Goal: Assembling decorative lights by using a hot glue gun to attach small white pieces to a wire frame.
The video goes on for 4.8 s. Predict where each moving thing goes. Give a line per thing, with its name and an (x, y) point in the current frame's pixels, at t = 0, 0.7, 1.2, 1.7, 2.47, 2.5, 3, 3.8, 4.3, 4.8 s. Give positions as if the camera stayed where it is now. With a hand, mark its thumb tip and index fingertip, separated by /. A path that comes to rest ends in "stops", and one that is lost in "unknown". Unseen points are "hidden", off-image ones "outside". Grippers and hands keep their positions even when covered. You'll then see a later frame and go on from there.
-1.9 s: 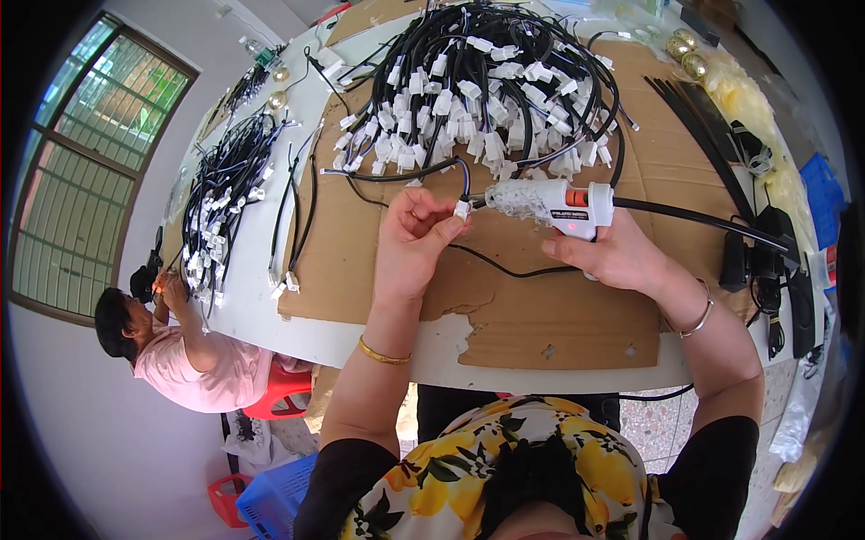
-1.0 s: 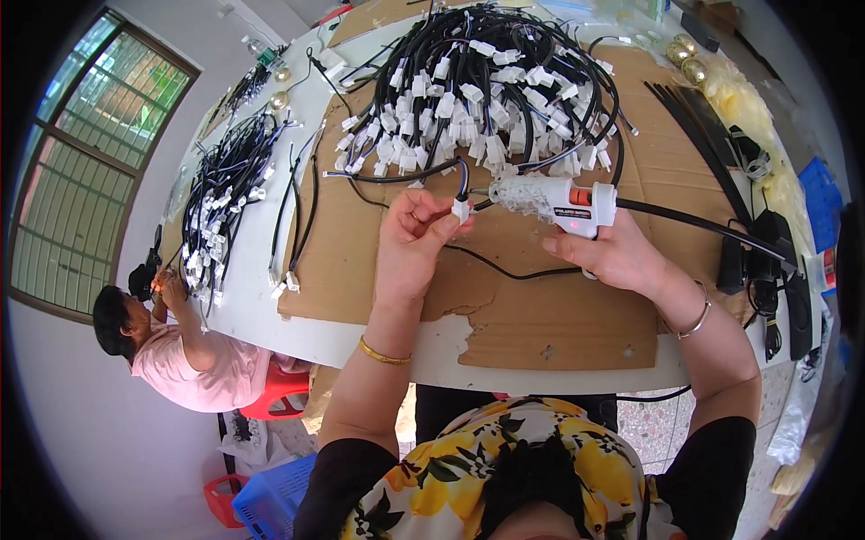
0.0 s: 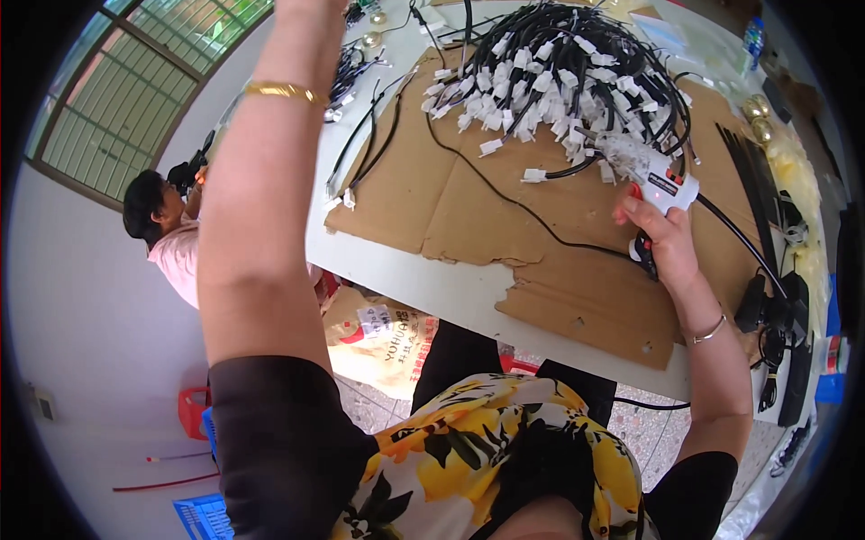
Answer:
white hot glue gun: (651, 173) (636, 191) (634, 193) (630, 194) (627, 195) (627, 195) (628, 195) (626, 200) (619, 197) (616, 199)
black cable with white connector: (468, 19) (339, 130) (343, 135) (348, 132) (336, 142) stops
left hand: outside (302, 172)/(294, 167) (312, 193)/(299, 190) (322, 187)/(311, 181) (310, 194)/(298, 188) (311, 195)/(299, 189) (314, 202)/(304, 186) (354, 108)/(361, 90) (432, 72)/(441, 59) (434, 69)/(440, 66)
right hand: (634, 198)/(627, 200) (621, 221)/(616, 219) (617, 220)/(615, 222) (612, 223)/(612, 225) (610, 223)/(609, 226) (610, 223)/(610, 225) (612, 224)/(612, 226) (607, 228)/(609, 223) (602, 231)/(606, 225) (601, 240)/(601, 219)

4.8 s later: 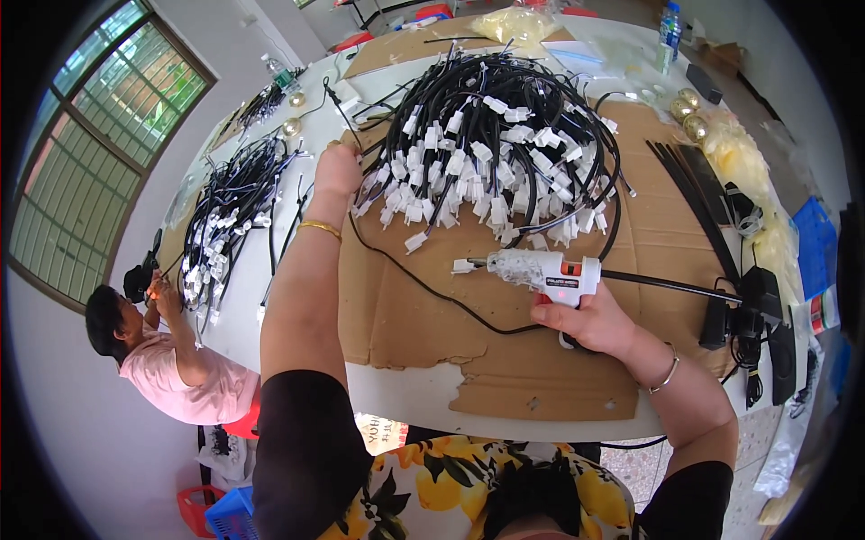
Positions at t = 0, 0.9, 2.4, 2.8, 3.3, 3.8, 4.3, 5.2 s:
black cable with white connector: (374, 146) outside (443, 175) (450, 182) stops
left hand: (351, 158)/(356, 152) outside (466, 267)/(463, 228) (461, 276)/(458, 239) (464, 274)/(458, 240) (463, 275)/(455, 242) (463, 274)/(453, 239) (459, 272)/(449, 236)

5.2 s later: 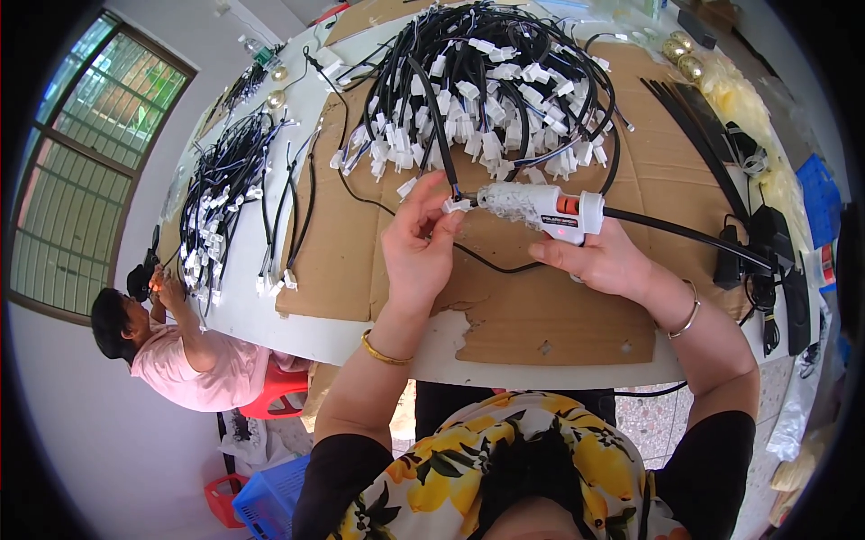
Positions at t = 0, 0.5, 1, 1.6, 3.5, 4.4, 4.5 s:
black cable with white connector: (437, 119) (431, 124) (422, 126) (436, 121) (428, 125) (419, 128) (421, 128)

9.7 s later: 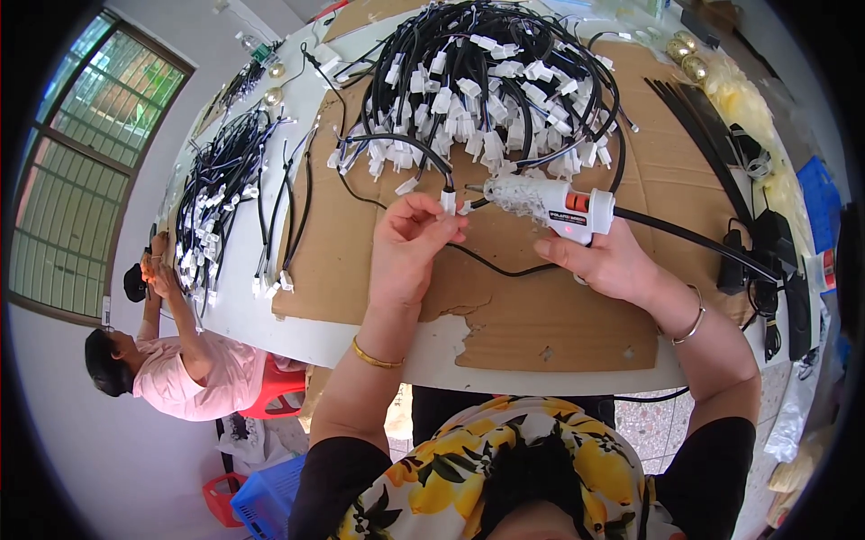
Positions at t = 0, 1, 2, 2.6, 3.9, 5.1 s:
white hot glue gun: (556, 204) (548, 216) (550, 211) (554, 203) (586, 191) (551, 216)
right hand: (543, 247)/(546, 231) (538, 259)/(540, 238) (544, 257)/(535, 218) (542, 249)/(541, 223) (560, 245)/(566, 224) (541, 262)/(538, 237)

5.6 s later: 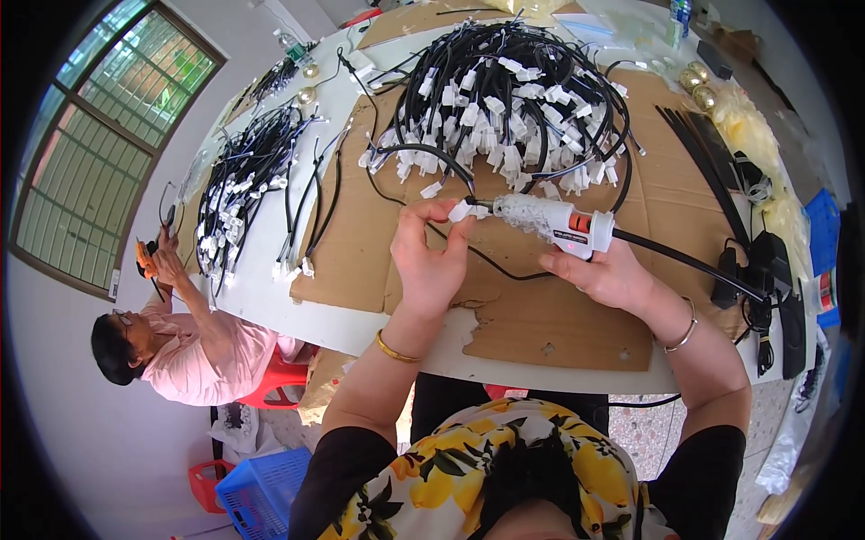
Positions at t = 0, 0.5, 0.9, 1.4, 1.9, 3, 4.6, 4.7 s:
white hot glue gun: (558, 223) (585, 204) (585, 200) (589, 203) (588, 208) (579, 211) stops
black cable with white connector: (428, 150) (433, 144) (388, 79) (312, 137) (309, 185) (314, 198) (335, 189) (334, 190)
left hand: (466, 220)/(443, 216) (452, 205)/(428, 193) (339, 67)/(323, 66) (247, 161)/(234, 163) (289, 254)/(270, 248) (286, 266)/(269, 253) (314, 247)/(297, 229) (318, 250)/(301, 232)
right hand: (548, 264)/(546, 238) (562, 247)/(569, 234) (567, 246)/(569, 223) (567, 243)/(567, 222) (568, 245)/(567, 225) stops

